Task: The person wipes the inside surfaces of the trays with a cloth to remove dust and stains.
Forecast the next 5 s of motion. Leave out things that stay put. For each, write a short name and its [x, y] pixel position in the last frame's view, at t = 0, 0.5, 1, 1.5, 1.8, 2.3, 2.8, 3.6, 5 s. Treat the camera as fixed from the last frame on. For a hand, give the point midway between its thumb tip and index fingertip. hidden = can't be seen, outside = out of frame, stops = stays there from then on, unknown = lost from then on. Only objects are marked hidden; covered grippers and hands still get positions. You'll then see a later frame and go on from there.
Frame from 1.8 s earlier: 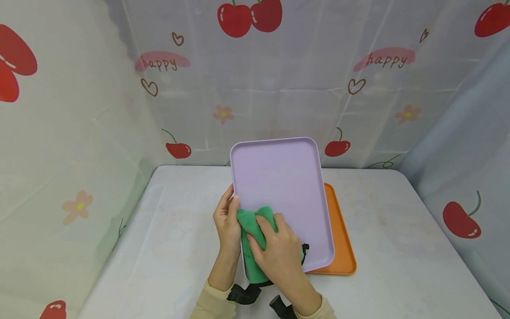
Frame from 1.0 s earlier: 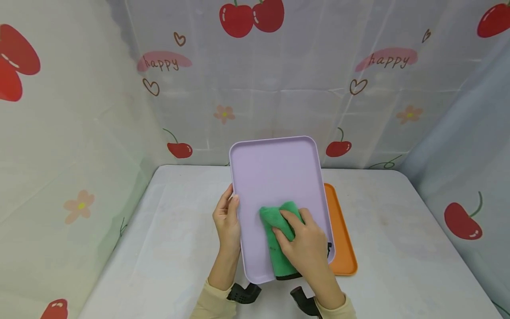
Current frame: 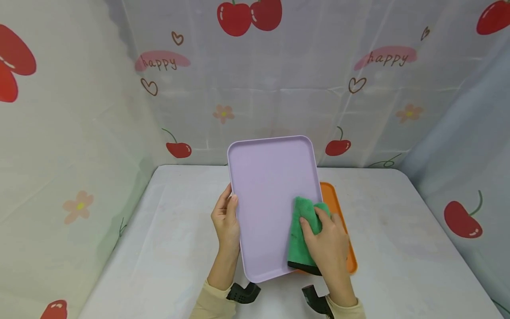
green cloth: [308, 234] [285, 246] [262, 258] [264, 257] [267, 256] [293, 247] [313, 244] [291, 253] [275, 267]
right hand: [311, 214] [283, 225] [254, 240] [254, 240] [260, 239] [288, 228] [311, 222] [289, 233] [267, 249]

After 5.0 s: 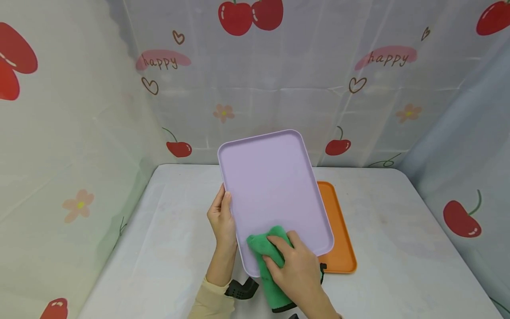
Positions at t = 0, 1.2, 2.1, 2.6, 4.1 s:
green cloth: [276, 266] [313, 252] [269, 277] [263, 279] [333, 266]
right hand: [268, 248] [312, 231] [262, 257] [255, 262] [325, 251]

